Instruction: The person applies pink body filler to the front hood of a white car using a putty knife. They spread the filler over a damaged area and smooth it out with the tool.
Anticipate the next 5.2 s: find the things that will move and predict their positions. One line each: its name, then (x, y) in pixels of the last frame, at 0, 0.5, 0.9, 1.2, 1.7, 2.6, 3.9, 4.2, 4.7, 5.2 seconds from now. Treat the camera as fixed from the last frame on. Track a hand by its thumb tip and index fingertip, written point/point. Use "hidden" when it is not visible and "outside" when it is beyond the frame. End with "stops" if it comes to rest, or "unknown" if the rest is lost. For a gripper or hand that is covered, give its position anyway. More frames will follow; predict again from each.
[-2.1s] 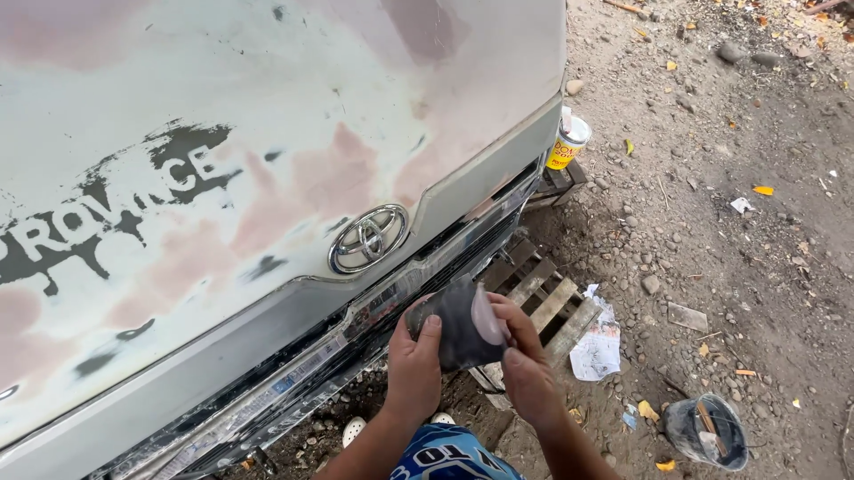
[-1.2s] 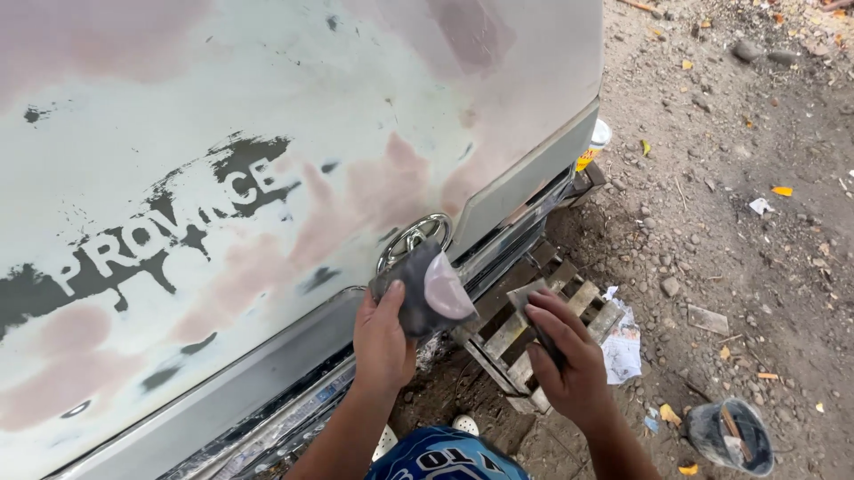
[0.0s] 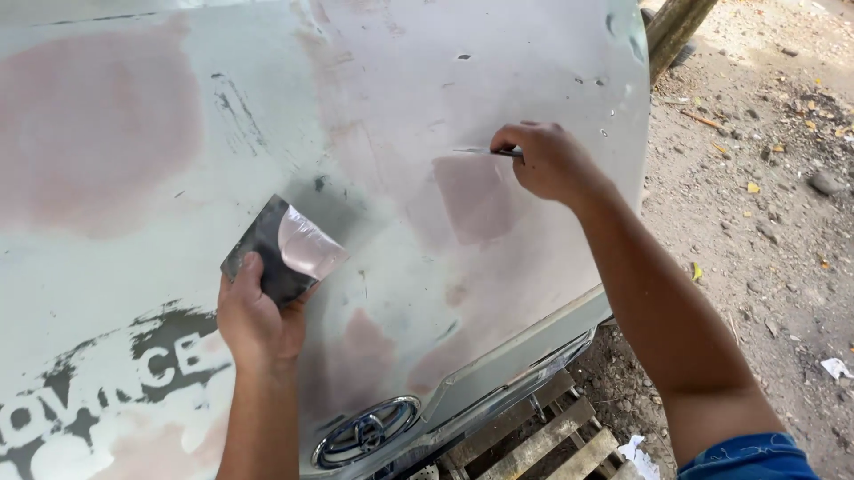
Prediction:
metal scraper plate with pink filler: (283, 251) (293, 248) (304, 248) stops
flat metal putty knife with black grip: (496, 152) (532, 189) (470, 154) (471, 158) (483, 160) (469, 165) (488, 208) (494, 224) (513, 190) (476, 161)
left hand: (249, 257)/(252, 233) (259, 252)/(265, 229) (269, 253)/(275, 231) (272, 251)/(279, 230) stops
right hand: (523, 158)/(497, 150) (549, 191)/(532, 178) (501, 150)/(469, 152) (507, 158)/(474, 157) (521, 166)/(492, 161) (506, 163)/(467, 162) (520, 214)/(484, 206) (526, 230)/(491, 221) (534, 197)/(502, 193) (515, 161)/(476, 160)

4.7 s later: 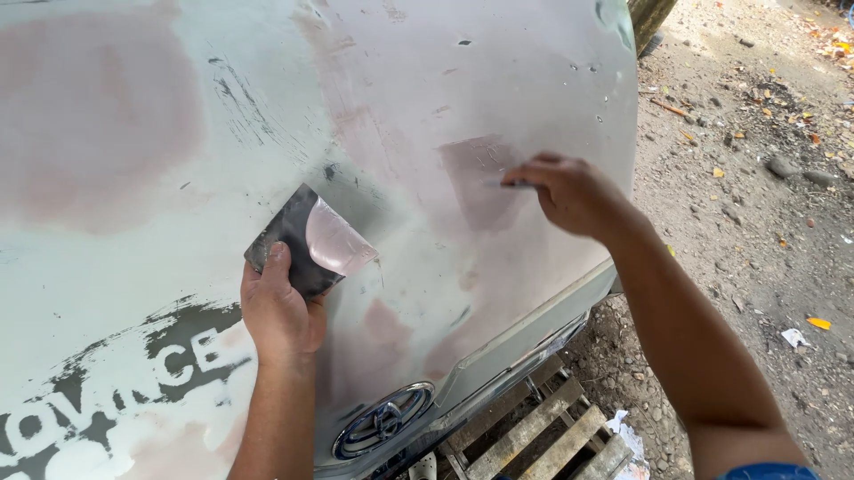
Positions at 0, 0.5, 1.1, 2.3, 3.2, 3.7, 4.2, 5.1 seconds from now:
metal scraper plate with pink filler: (310, 241) (310, 244) (310, 241) (427, 285) (315, 236) (320, 237) (322, 235) (326, 230)
flat metal putty knife with black grip: (515, 180) (476, 151) (494, 194) (520, 320) (508, 145) (497, 158) (529, 206) (465, 152)
left hand: (276, 246)/(280, 225) (279, 248)/(280, 227) (279, 247)/(278, 227) (397, 286)/(398, 262) (285, 245)/(287, 226) (290, 243)/(291, 226) (290, 239)/(292, 224) (297, 238)/(297, 220)
right hand: (536, 186)/(504, 183) (515, 151)/(476, 150) (529, 199)/(494, 191) (528, 335)/(514, 309) (521, 152)/(499, 140) (522, 166)/(500, 150) (543, 224)/(527, 202) (496, 161)/(460, 146)

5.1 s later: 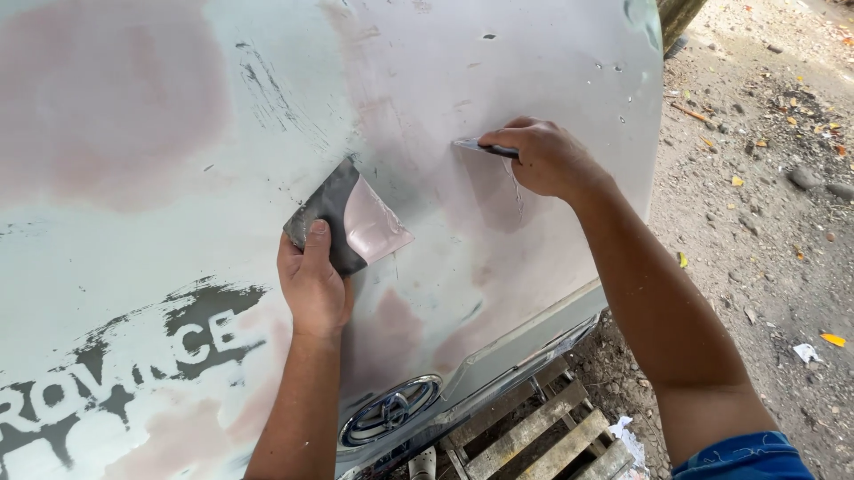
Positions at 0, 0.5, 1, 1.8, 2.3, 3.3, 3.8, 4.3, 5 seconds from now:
metal scraper plate with pink filler: (347, 217) (348, 218) (349, 217) (383, 238) (427, 251) (336, 224) stops
flat metal putty knife with black grip: (487, 147) (494, 166) (509, 198) (544, 247) (538, 275) (496, 193) (512, 251) (485, 149) (493, 176)
left hand: (319, 224)/(319, 206) (317, 222)/(320, 205) (319, 222)/(321, 205) (358, 242)/(363, 230) (399, 253)/(400, 232) (308, 231)/(309, 209) (310, 230)/(312, 210) stops
right hand: (518, 157)/(482, 141) (523, 179)/(490, 161) (540, 211)/(503, 192) (563, 262)/(529, 235) (544, 296)/(529, 266) (509, 207)/(480, 192) (514, 268)/(495, 254) (524, 156)/(478, 141) (529, 184)/(484, 169)

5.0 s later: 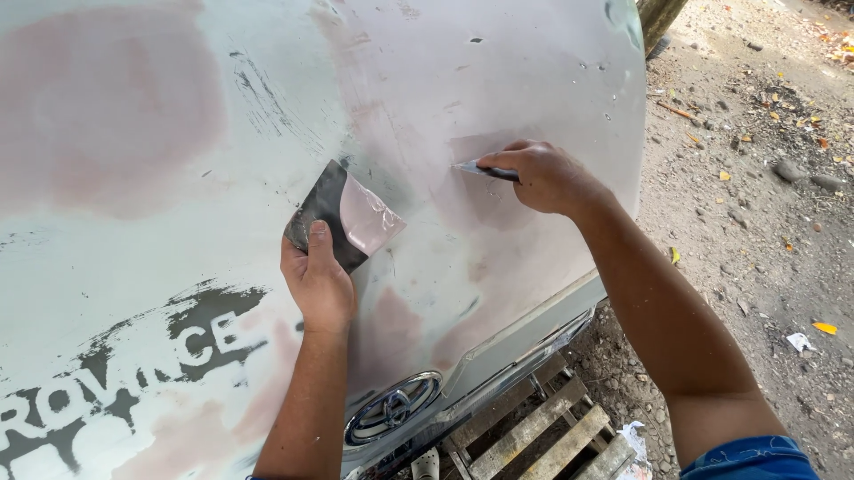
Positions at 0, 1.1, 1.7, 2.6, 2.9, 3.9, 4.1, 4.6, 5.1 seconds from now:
metal scraper plate with pink filler: (343, 217) (340, 220) (444, 359) outside (489, 479) (406, 451) (345, 440) (292, 389) (301, 381)
flat metal putty knife with black grip: (488, 169) (525, 249) (496, 395) outside outside outside (518, 475) (519, 439) (565, 419)
left hand: (318, 224)/(319, 208) (315, 227)/(317, 208) (421, 351)/(430, 334) outside/(484, 462) (469, 464)/(473, 441) (377, 474)/(394, 458) (295, 458)/(309, 436) (245, 393)/(264, 366) (253, 381)/(273, 365)
right hand: (523, 176)/(479, 163) (549, 249)/(507, 236) (505, 435)/(488, 379) outside outside outside (558, 473)/(516, 449) (544, 470)/(532, 420) (588, 447)/(575, 393)

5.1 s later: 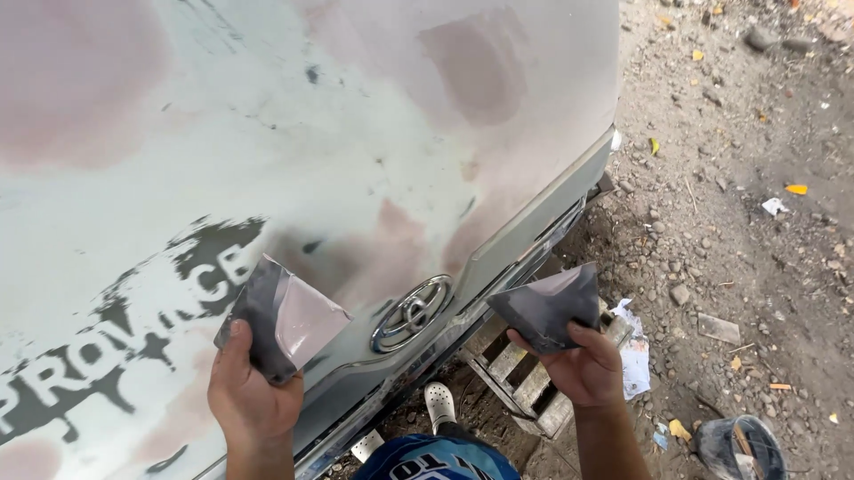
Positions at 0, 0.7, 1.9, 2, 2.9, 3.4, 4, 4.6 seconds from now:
metal scraper plate with pink filler: (283, 319) (339, 313) (348, 318) stops
flat metal putty knife with black grip: (550, 309) (550, 275) (480, 233) (489, 232) (485, 238) (474, 165) (461, 182) (432, 166)
left hand: (232, 325)/(251, 307) (299, 322)/(309, 304) (306, 319)/(318, 303) stops
right hand: (574, 328)/(557, 285) (571, 289)/(551, 262) (492, 268)/(468, 240) (492, 258)/(474, 237) (497, 264)/(475, 241) (489, 191)/(470, 163) (473, 207)/(446, 184) (448, 190)/(417, 165)

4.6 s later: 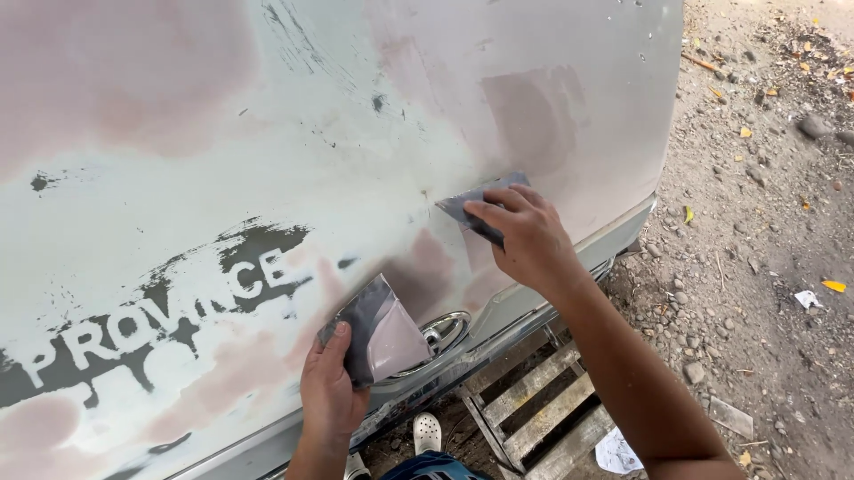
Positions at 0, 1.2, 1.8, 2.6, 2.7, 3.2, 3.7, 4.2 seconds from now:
metal scraper plate with pink filler: (376, 331) (375, 327) (375, 328) (374, 329) (374, 329) (380, 330) (434, 344) (483, 349)
flat metal putty knife with black grip: (484, 207) (502, 272) (502, 199) (483, 210) (484, 217) (501, 268) (491, 360) (524, 341)
left hand: (337, 326)/(348, 310) (338, 322)/(351, 308) (337, 321)/(348, 307) (339, 322)/(349, 307) (339, 322)/(349, 308) (345, 324)/(355, 307) (408, 337)/(417, 321) (472, 365)/(470, 338)
right hand: (494, 232)/(471, 204) (514, 309)/(489, 276) (518, 224)/(506, 188) (493, 236)/(473, 210) (495, 245)/(475, 218) (509, 302)/(492, 273) (503, 411)/(483, 357) (515, 388)/(512, 341)

